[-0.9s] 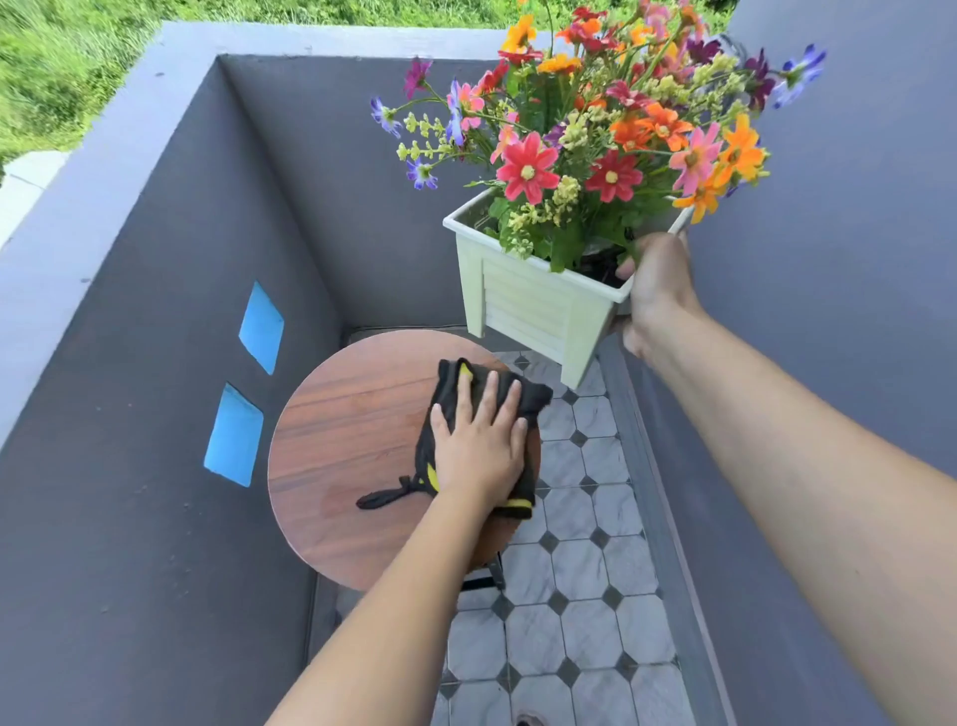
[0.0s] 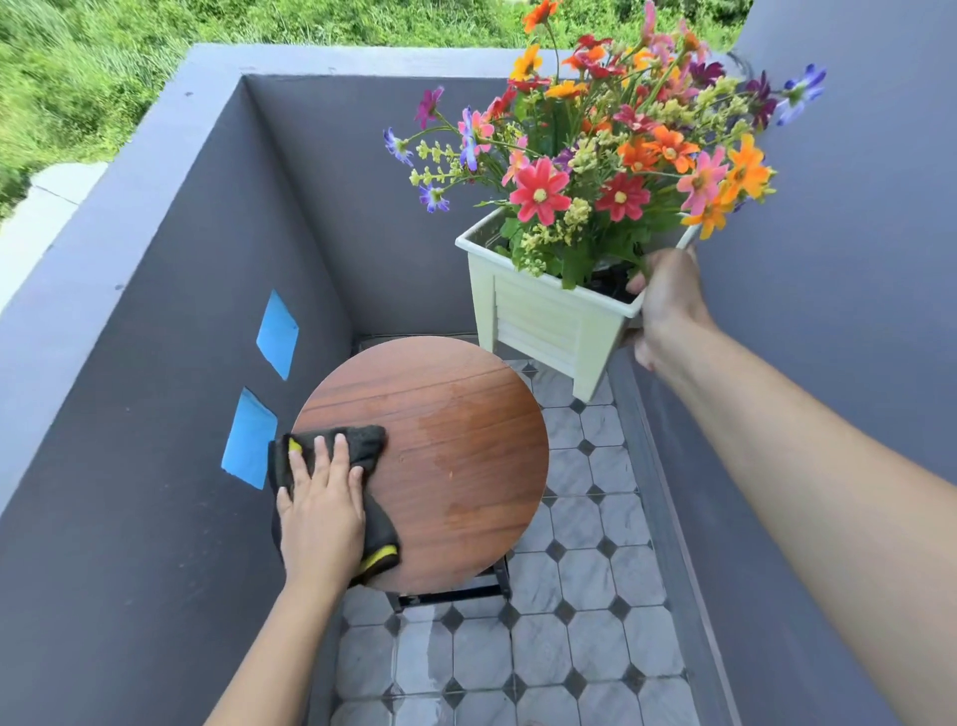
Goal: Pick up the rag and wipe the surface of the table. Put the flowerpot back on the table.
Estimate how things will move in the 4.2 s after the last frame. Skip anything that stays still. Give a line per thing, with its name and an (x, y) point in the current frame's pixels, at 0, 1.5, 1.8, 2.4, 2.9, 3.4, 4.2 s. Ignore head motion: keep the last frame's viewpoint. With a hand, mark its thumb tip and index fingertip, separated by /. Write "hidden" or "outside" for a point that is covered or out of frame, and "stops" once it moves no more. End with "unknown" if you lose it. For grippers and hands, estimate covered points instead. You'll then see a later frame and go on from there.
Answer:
black and yellow rag: (332, 497) (456, 547) (369, 573) (285, 458) (313, 510) (341, 533) (192, 671)
white flowerpot with colorful flowers: (573, 266) (547, 286) (505, 314) (386, 371) (385, 412) (409, 432) (415, 427)
left hand: (354, 464)/(336, 433) (494, 572)/(514, 552) (366, 605)/(408, 591) (261, 407)/(274, 398) (318, 452)/(299, 416) (339, 470)/(318, 435) (177, 637)/(138, 615)
right hand: (644, 278)/(661, 241) (614, 295)/(633, 268) (578, 316)/(573, 289) (471, 347)/(456, 317) (467, 363)/(458, 353) (514, 395)/(496, 382) (253, 593)/(252, 612)

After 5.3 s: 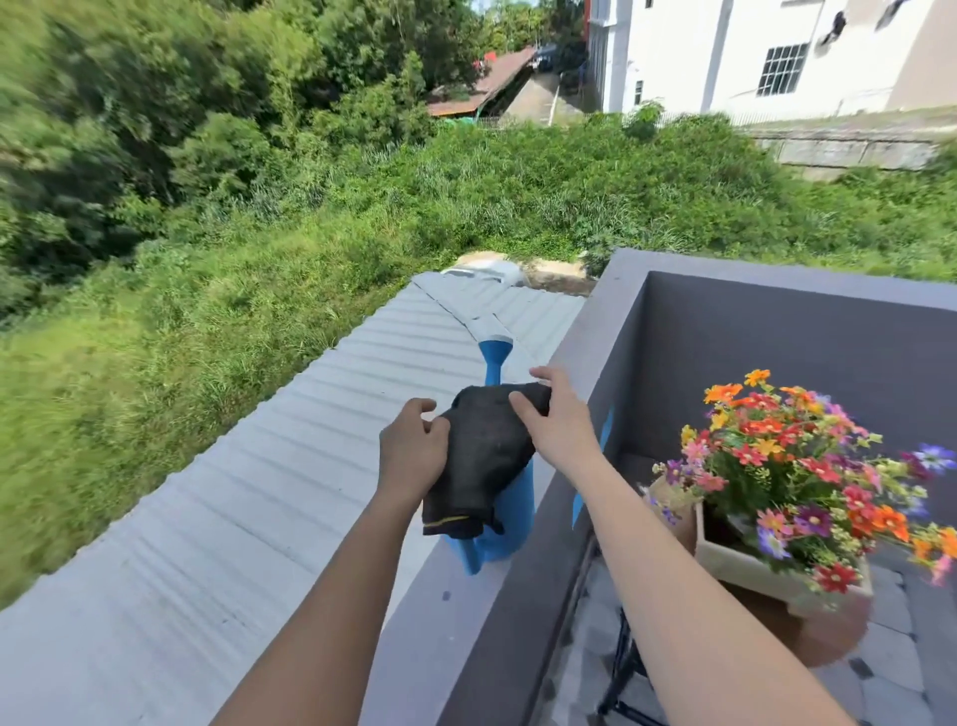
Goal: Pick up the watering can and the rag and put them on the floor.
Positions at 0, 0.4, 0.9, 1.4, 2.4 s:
black and yellow rag: (481, 452) (484, 456) (527, 429) outside outside
blue watering can: (496, 501) (501, 507) (527, 479) outside outside
left hand: (435, 417)/(434, 403) (500, 410)/(465, 429) (528, 385)/(506, 403) outside outside
right hand: (513, 389)/(526, 368) (514, 426)/(528, 403) (556, 413)/(575, 373) outside outside

